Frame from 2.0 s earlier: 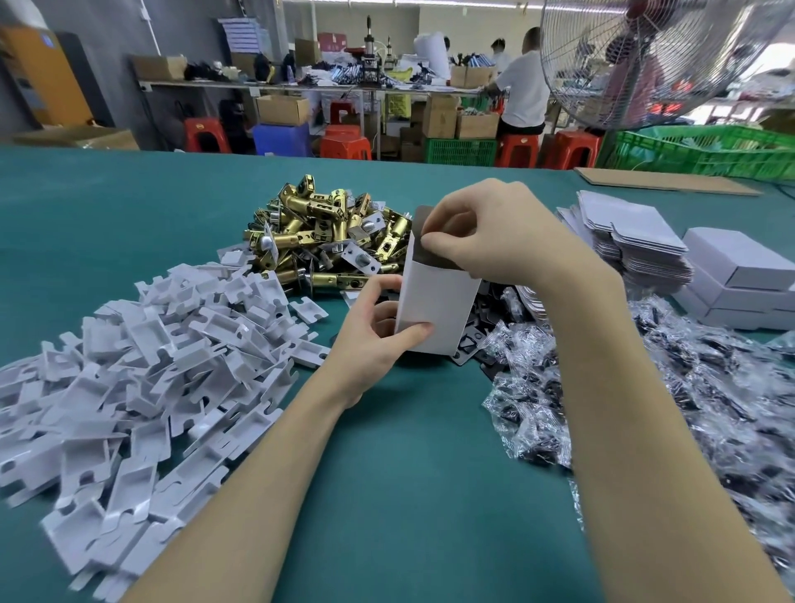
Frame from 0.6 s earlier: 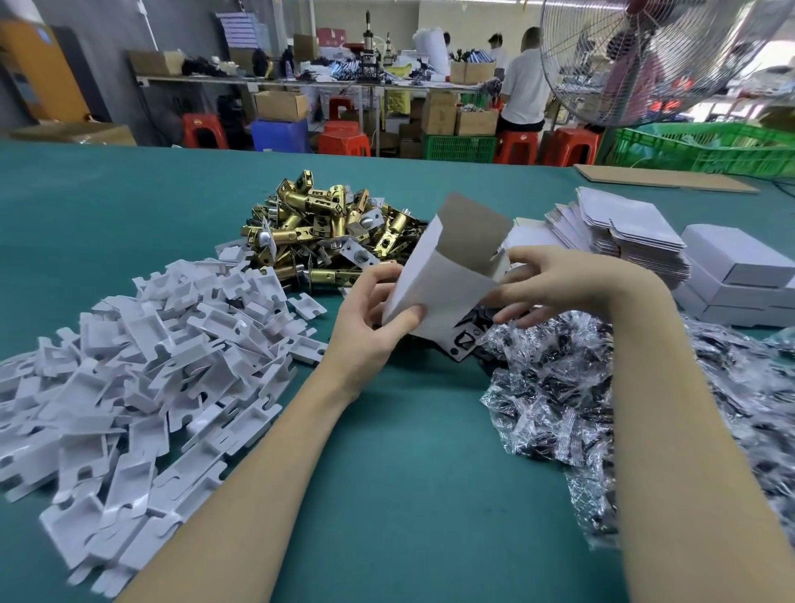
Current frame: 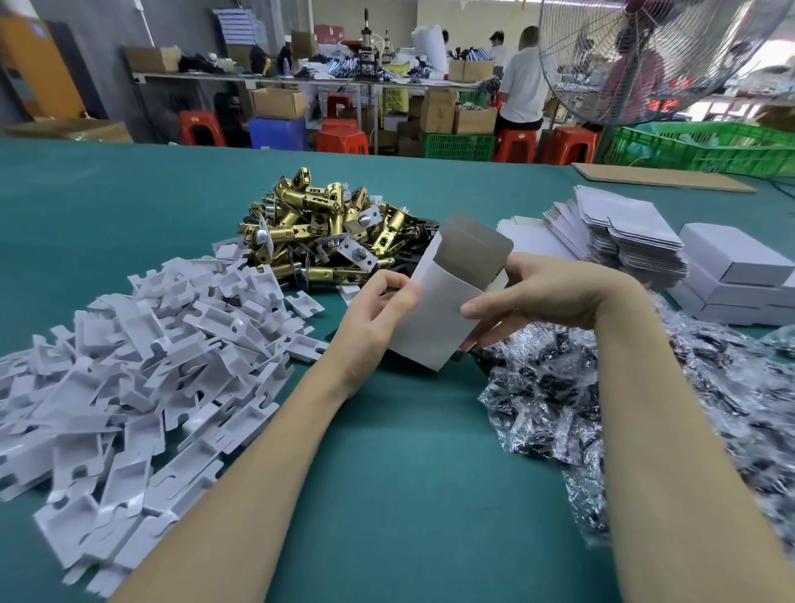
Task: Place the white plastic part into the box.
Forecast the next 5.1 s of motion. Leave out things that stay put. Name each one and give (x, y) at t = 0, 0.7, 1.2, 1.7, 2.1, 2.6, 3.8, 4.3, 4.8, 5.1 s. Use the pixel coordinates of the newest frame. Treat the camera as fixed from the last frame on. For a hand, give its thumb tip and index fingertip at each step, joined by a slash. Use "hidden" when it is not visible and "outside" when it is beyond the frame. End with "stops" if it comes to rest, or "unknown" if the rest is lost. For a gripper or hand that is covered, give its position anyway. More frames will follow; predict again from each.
white cardboard box: (447, 296) (420, 312) (421, 314) (421, 317) (420, 313) (425, 309) (428, 310) (431, 307) (440, 308) (444, 315)
white plastic part: (304, 303) hidden hidden hidden hidden hidden (477, 229) (472, 262) (451, 249) hidden
left hand: (419, 286)/(419, 301) (342, 301)/(331, 301) (339, 319)/(352, 306) (392, 272)/(404, 255) (385, 241)/(421, 255) (429, 277)/(418, 243) (413, 343)/(424, 304) (410, 336)/(418, 301) (425, 337)/(433, 303) (430, 346)/(437, 313)
right hand: (466, 319)/(446, 299) (436, 348)/(425, 337) (439, 359)/(425, 342) (433, 354)/(417, 327) (441, 305)/(427, 258) (448, 291)/(436, 259) (478, 218)/(470, 186) (482, 246)/(485, 244) (456, 252)/(454, 259) (463, 266)/(436, 278)

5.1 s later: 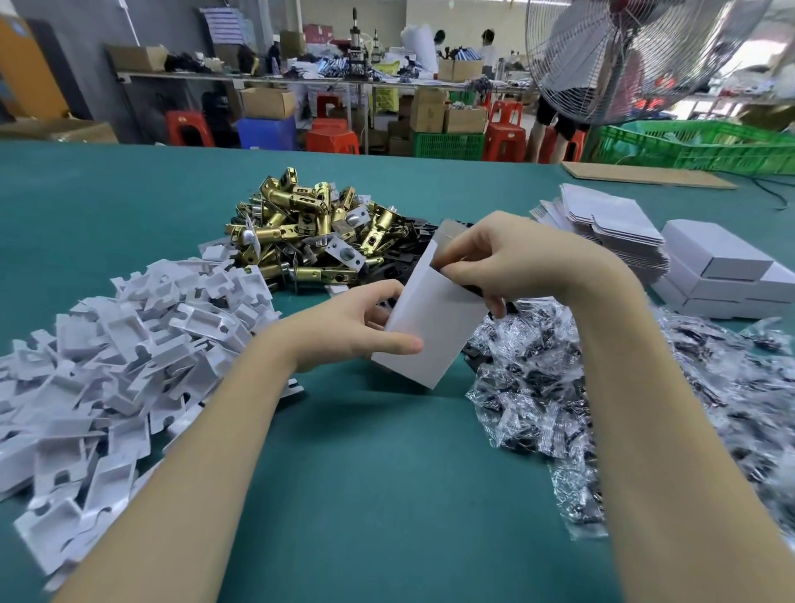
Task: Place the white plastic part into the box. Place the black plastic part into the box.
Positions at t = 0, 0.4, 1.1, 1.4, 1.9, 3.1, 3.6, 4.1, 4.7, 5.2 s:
white cardboard box: (431, 313) (426, 288) (417, 292) (417, 291) (416, 291) (417, 326) (423, 340) (424, 341) (426, 319) (427, 274)
black plastic plate: (452, 338) (452, 338) (448, 342) (478, 295) (498, 236) (469, 257) (455, 273) hidden hidden hidden
left hand: (418, 344)/(425, 311) (413, 324)/(413, 292) (410, 327)/(407, 292) (410, 326)/(408, 291) (410, 325)/(406, 290) (412, 336)/(419, 330) (411, 347)/(426, 341) (412, 351)/(429, 338) (407, 344)/(423, 311) (408, 324)/(407, 283)
right hand: (449, 264)/(423, 276) (480, 226)/(470, 236) (448, 334)/(445, 332) (472, 287)/(471, 289) (500, 222)/(503, 220) (467, 235)/(468, 243) (457, 251)/(453, 261) (435, 280)/(435, 292) (460, 267)/(431, 281) (465, 206)/(453, 215)

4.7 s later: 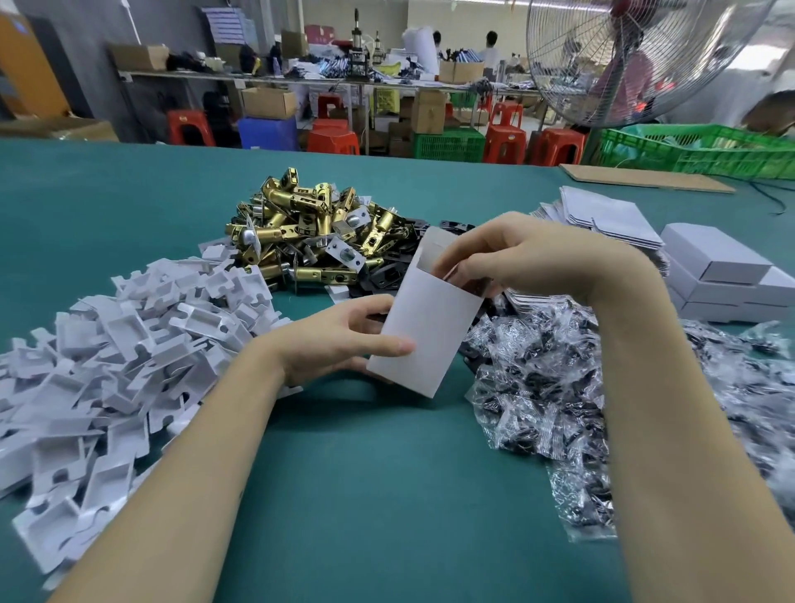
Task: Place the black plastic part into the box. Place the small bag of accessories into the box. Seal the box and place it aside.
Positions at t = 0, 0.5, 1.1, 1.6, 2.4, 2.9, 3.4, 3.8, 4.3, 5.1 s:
white cardboard box: (426, 321) (427, 276) (420, 290) (421, 290) (412, 286) (414, 290) (410, 293) (412, 295) (413, 286) (412, 287)
small clear bag of accessories: hidden hidden hidden (479, 340) (494, 258) (428, 235) (399, 256) hidden hidden hidden
left hand: (407, 346)/(424, 313) (409, 325)/(407, 284) (436, 342)/(426, 283) (439, 336)/(424, 282) (428, 328)/(401, 283) (431, 329)/(402, 287) (429, 329)/(403, 286) (430, 329)/(403, 287) (429, 325)/(401, 286) (427, 326)/(407, 276)
right hand: (461, 269)/(432, 283) (466, 209)/(454, 218) (460, 209)/(448, 253) (473, 347)/(470, 330) (492, 248)/(505, 249) (444, 223)/(429, 225) (408, 245)/(396, 252) (425, 250)/(393, 260) (447, 203)/(426, 203) (428, 249)/(408, 271)

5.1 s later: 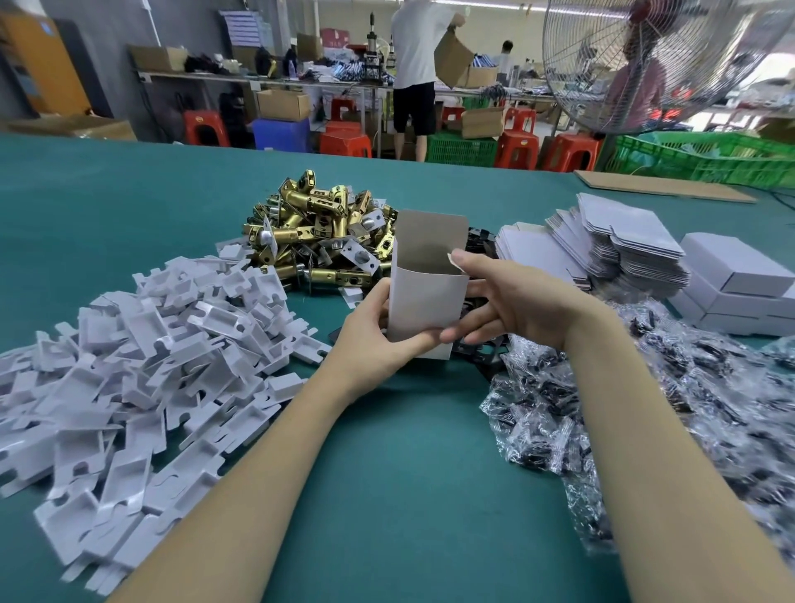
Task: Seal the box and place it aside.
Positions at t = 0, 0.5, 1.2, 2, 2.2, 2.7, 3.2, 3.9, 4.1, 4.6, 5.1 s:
white cardboard box: (427, 291) (441, 296) (442, 305) (440, 312) (439, 312) (440, 319) stops
left hand: (442, 331)/(423, 280) (436, 301)/(423, 295) (427, 300)/(427, 266) (425, 273)/(435, 256) (422, 272)/(437, 245) (422, 263)/(439, 271) (434, 276)/(440, 267) (433, 278)/(451, 271) (429, 277)/(446, 273) (449, 293)/(446, 276) (442, 291)/(444, 271)
right hand: (445, 254)/(424, 275) (461, 283)/(441, 302) (456, 277)/(443, 301) (454, 282)/(438, 297) (456, 278)/(438, 296) (463, 271)/(437, 288) (472, 252)/(439, 295) (462, 279)/(433, 282) (469, 284)/(438, 288) (472, 279)/(438, 284) (468, 261)/(437, 289)

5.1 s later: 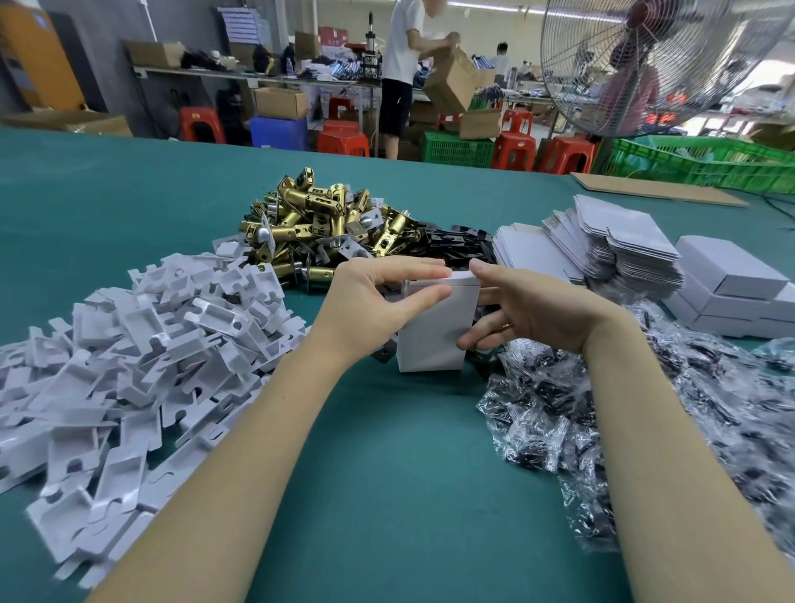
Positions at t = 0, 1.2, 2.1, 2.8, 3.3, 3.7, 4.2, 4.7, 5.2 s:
white cardboard box: (437, 323) (438, 322) (438, 322) (433, 318) (433, 317) (463, 279) (424, 285) (421, 269) (453, 258)
left hand: (440, 290)/(442, 270) (444, 285)/(444, 255) (423, 283)/(416, 281) (418, 278)/(408, 279) (420, 276)/(411, 264) (452, 277)/(457, 280) (415, 288)/(419, 293) (415, 275)/(423, 282) (452, 314)/(451, 279)
right hand: (466, 260)/(435, 288) (456, 264)/(427, 302) (450, 262)/(429, 299) (446, 280)/(430, 260) (446, 275)/(432, 257) (486, 224)/(478, 216) (418, 334)/(436, 294) (409, 310)/(425, 288) (453, 292)/(463, 243)

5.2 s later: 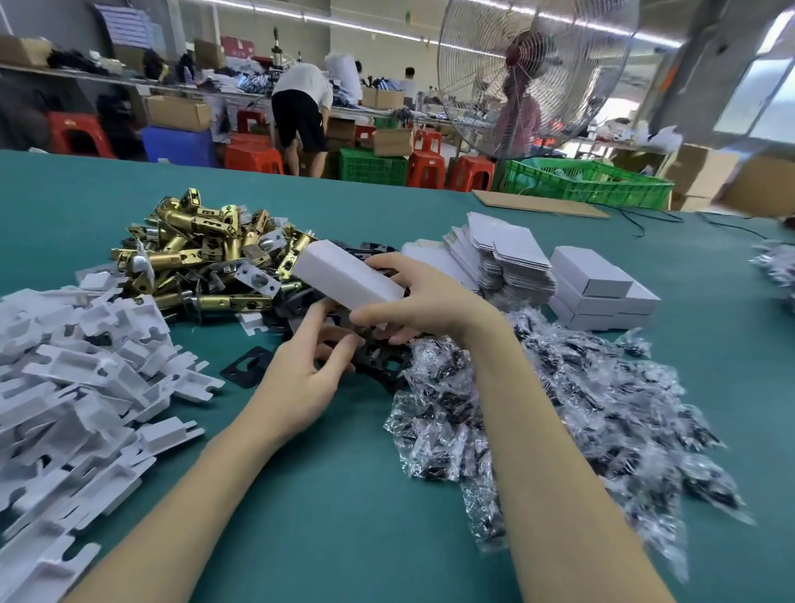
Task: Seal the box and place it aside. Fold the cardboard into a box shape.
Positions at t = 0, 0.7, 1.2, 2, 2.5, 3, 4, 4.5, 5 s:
white cardboard box: (348, 280) (584, 224) (602, 256) (610, 257) stops
flat white cardboard blank: (434, 257) (434, 257) (434, 257) (434, 257) (434, 257) (434, 257) (376, 281) (331, 305) (341, 307)
left hand: (354, 335)/(351, 300) (367, 362)/(366, 341) (367, 361)/(367, 350) (373, 362)/(371, 350) (390, 376)/(386, 368) (391, 376)/(384, 364) (343, 315)/(363, 334) (312, 336)/(307, 316) (347, 321)/(328, 297)
right hand: (352, 314)/(362, 263) (568, 240)/(608, 227) (590, 271)/(623, 257) (567, 275)/(587, 265) (493, 226)/(490, 221) (404, 317)/(410, 294) (356, 297)/(356, 287) (368, 279)/(391, 251) (348, 288)/(355, 268)

